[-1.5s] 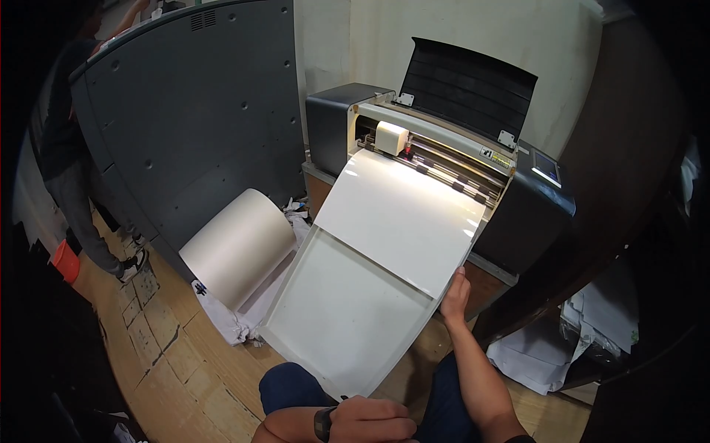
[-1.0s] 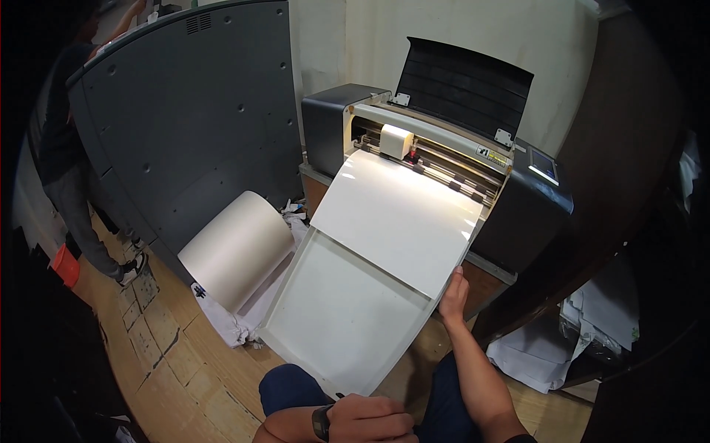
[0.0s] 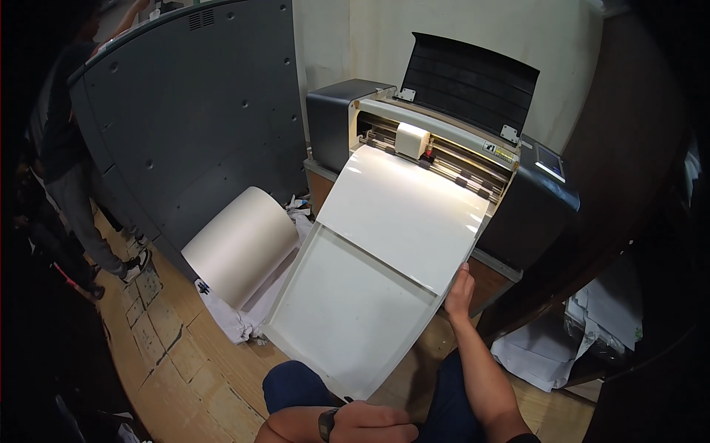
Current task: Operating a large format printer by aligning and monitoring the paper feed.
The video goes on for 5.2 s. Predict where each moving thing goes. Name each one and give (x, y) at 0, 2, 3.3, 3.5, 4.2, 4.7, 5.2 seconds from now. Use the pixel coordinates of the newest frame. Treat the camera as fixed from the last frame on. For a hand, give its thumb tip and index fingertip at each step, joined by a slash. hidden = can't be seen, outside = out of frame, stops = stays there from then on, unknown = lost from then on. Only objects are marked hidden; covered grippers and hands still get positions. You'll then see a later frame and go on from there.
left hand: outside outside outside outside outside (348, 329)/(358, 328) (355, 345)/(364, 334)
right hand: (465, 263)/(448, 276) (467, 263)/(449, 267) (471, 259)/(460, 253) (471, 261)/(459, 257) (468, 264)/(449, 270) stops

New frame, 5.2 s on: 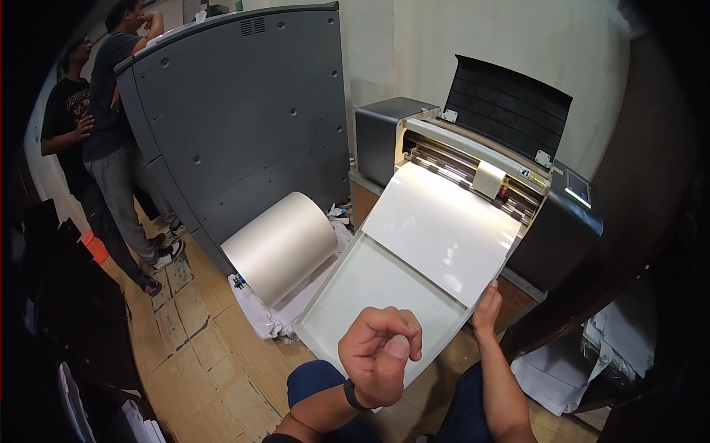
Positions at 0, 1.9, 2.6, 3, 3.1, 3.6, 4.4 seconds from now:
left hand: (399, 339)/(406, 330) outside outside outside outside outside outside

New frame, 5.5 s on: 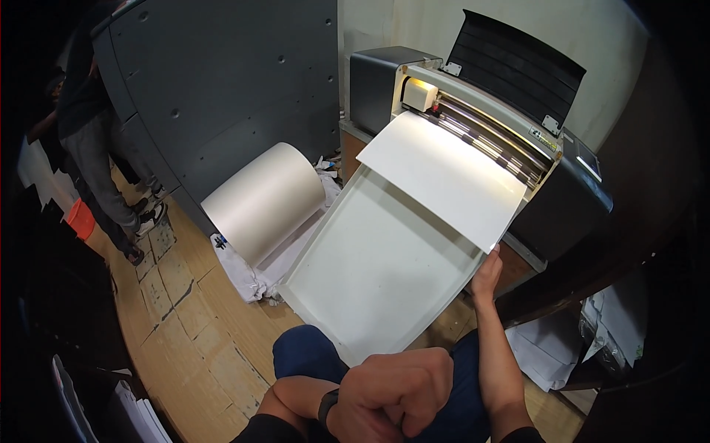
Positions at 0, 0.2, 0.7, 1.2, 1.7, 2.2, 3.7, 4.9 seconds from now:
left hand: outside/(401, 436) outside/(401, 434) outside/(401, 431) outside/(406, 426) outside outside outside (475, 294)/(486, 309)

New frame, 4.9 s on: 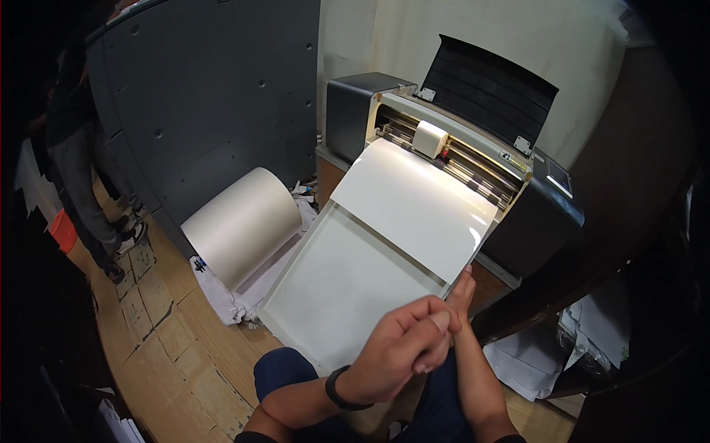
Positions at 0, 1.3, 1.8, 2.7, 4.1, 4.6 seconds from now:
left hand: (443, 314)/(455, 328) outside outside outside outside (446, 349)/(451, 362)

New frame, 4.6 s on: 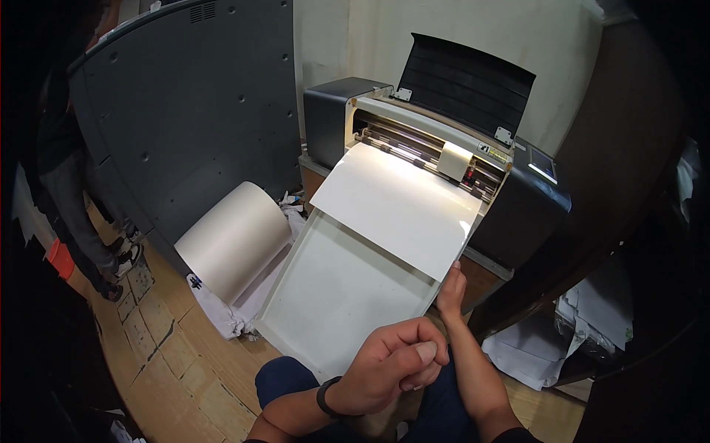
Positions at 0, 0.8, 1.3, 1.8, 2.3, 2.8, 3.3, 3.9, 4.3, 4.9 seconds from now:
left hand: (429, 349)/(436, 361) (427, 353)/(445, 352) (444, 364)/(453, 353) (437, 372)/(439, 365) outside outside outside outside outside outside

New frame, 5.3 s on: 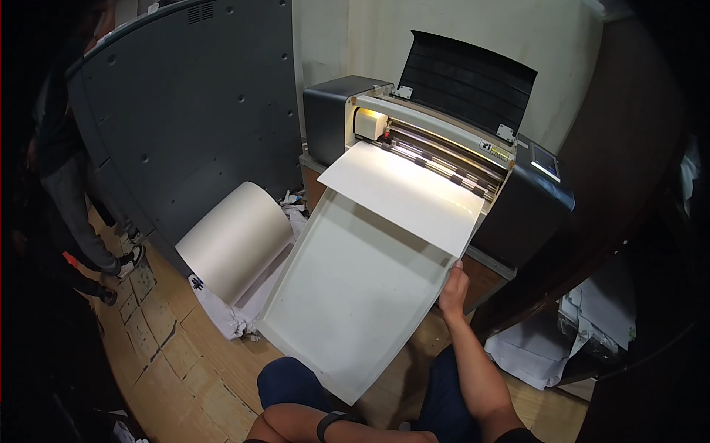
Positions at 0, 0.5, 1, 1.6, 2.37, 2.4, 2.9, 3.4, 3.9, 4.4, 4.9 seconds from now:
left hand: outside outside outside outside outside outside (464, 392)/(461, 408) (457, 390)/(468, 396) outside outside outside

